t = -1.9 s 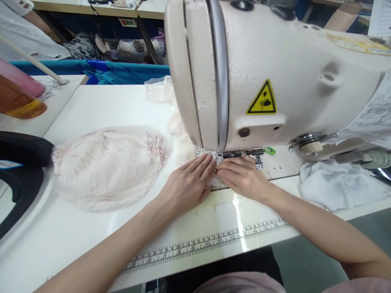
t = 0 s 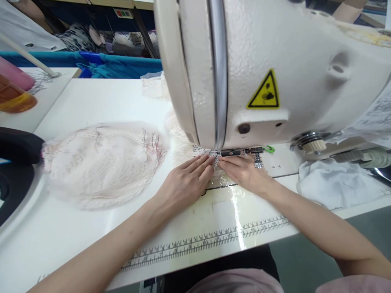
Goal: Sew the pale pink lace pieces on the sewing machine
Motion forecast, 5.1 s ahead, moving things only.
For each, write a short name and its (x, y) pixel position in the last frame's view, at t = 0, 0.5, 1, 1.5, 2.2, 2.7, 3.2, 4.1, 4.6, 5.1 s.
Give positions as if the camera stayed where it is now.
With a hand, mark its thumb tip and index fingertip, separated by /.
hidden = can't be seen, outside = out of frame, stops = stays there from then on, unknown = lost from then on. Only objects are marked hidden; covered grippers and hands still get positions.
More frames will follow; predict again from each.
pale pink lace piece: (195, 153) (198, 159) (194, 152) (197, 157) (195, 152) (195, 153) (195, 152) (188, 147) (188, 145) (186, 143)
left hand: (210, 174)/(213, 168) (203, 176)/(201, 180) (209, 180)/(214, 171) (202, 179)/(216, 162) (208, 180)/(216, 160) (213, 180)/(217, 160) (214, 179)/(217, 159) (211, 173)/(213, 167) (208, 169)/(212, 162) (209, 171)/(214, 158)
right hand: (228, 163)/(218, 165) (220, 177)/(218, 178) (216, 185)/(213, 189) (213, 185)/(212, 190) (223, 178)/(216, 184) (231, 171)/(222, 179) (231, 166)/(230, 173) (223, 171)/(213, 175) (224, 167)/(217, 170) (226, 161)/(222, 162)

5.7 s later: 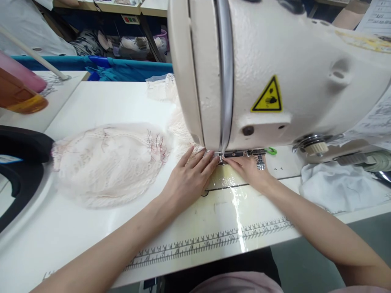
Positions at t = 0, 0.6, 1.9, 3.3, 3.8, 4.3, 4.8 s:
pale pink lace piece: (188, 141) (189, 142) (190, 141) (201, 154) (201, 154) hidden hidden
pale pink lace piece: (110, 165) (110, 165) (110, 165) (30, 203) (217, 212) (211, 195) (209, 193)
left hand: (211, 171)/(219, 159) (209, 171)/(218, 159) (211, 169)/(215, 157) (89, 170)/(96, 180) (222, 184)/(222, 173) (221, 179)/(224, 163) (219, 177)/(224, 161)
right hand: (226, 159)/(224, 158) (226, 168)/(224, 161) (231, 164)/(227, 155) (234, 160)/(235, 161) (245, 157)/(231, 158) (232, 163)/(224, 160) (236, 164)/(222, 159)

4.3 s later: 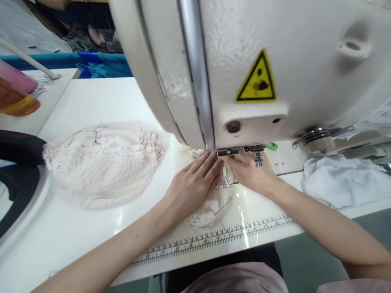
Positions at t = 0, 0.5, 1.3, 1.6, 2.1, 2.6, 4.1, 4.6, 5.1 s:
pale pink lace piece: (208, 194) (206, 192) (206, 186) (202, 180) (203, 173) (201, 171) (204, 171) (206, 169) (199, 164)
left hand: (219, 178)/(221, 161) (216, 175)/(221, 158) (215, 176)/(220, 168) (208, 233)/(214, 225) (197, 213)/(204, 205) (188, 195)/(190, 187) (213, 190)/(219, 182) (213, 184)/(221, 179) (204, 180)/(210, 177)
right hand: (230, 160)/(222, 157) (234, 162)/(220, 156) (240, 161)/(227, 164) (239, 170)/(229, 181) (234, 175)/(227, 180) (223, 189)/(226, 181) (227, 181)/(219, 179) (228, 176)/(221, 175) (220, 180)/(212, 185)

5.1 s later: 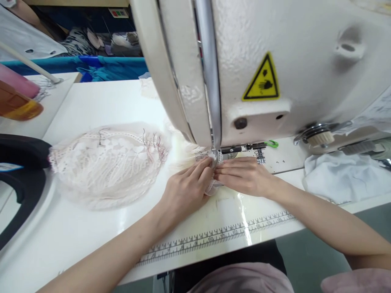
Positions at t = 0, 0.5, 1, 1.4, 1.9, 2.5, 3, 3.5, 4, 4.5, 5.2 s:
pale pink lace piece: (202, 163) (202, 161) (204, 162) (203, 160) (200, 158) (197, 154) (196, 153) (196, 152) (195, 151) (193, 150) (194, 149)
left hand: (207, 178)/(213, 176) (205, 172)/(212, 167) (210, 175)/(218, 159) (215, 176)/(221, 160) (212, 174)/(222, 162) (210, 174)/(216, 165) (208, 175)/(218, 161) (209, 174)/(218, 158) (212, 174)/(222, 159) (213, 174)/(225, 160) (207, 169)/(215, 161)
right hand: (223, 178)/(215, 183) (223, 173)/(215, 177) (227, 168)/(219, 172) (230, 164)/(225, 164) (231, 161)/(222, 162) (225, 166)/(218, 171) (223, 169)/(215, 174) (229, 166)/(219, 171) (232, 162)/(225, 165) (234, 160)/(227, 159) (224, 166)/(217, 168)

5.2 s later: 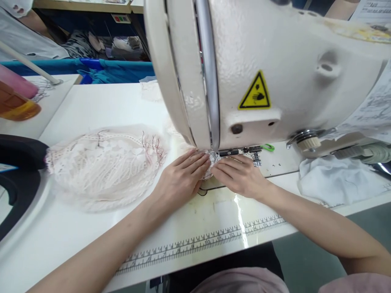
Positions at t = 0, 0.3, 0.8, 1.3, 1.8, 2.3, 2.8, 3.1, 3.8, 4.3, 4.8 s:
pale pink lace piece: (192, 151) (190, 148) (188, 147) (189, 147) (191, 144) (194, 148) (189, 145) (188, 144) (192, 152) stops
pale pink lace piece: (106, 168) (106, 168) (106, 168) (106, 168) (106, 168) (106, 168) (106, 168) (106, 168) (106, 168) (110, 165) (215, 212)
left hand: (205, 171)/(213, 164) (207, 172)/(216, 163) (208, 172)/(216, 162) (208, 172)/(216, 161) (207, 172)/(217, 160) (207, 174)/(218, 161) (207, 171)/(214, 158) (207, 171)/(212, 156) (182, 162)/(180, 148) (70, 168)/(93, 173) (216, 194)/(220, 181)
right hand: (222, 169)/(215, 171) (223, 168)/(216, 171) (224, 166)/(217, 169) (230, 162)/(218, 165) (234, 158)/(223, 159) (221, 169)/(222, 162) (216, 173)/(216, 159) (218, 170)/(217, 158) (227, 163)/(226, 161) (227, 163)/(225, 163) (234, 170)/(225, 179)

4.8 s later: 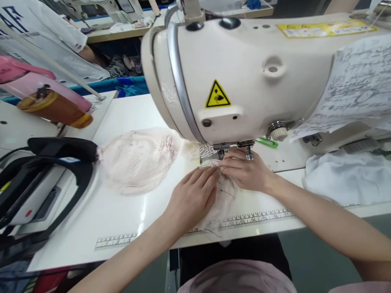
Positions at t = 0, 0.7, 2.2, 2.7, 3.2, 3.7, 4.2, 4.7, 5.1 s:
pale pink lace piece: (217, 202) (208, 181) (203, 161) (208, 163) (208, 162) (208, 161) (207, 160) (203, 156) (202, 155)
left hand: (216, 185)/(221, 174) (217, 167)/(222, 153) (201, 180)/(203, 173) (207, 164)/(211, 167) (210, 171)/(221, 158) (214, 172)/(223, 158) (212, 169)/(223, 156) (203, 170)/(219, 160) (205, 169)/(218, 157)
right hand: (232, 165)/(225, 173) (234, 159)/(224, 159) (225, 167)/(220, 170) (228, 165)/(219, 171) (226, 164)/(221, 172) (229, 161)/(226, 168) (229, 163)/(227, 163) (228, 164)/(218, 167) (225, 164)/(220, 169)

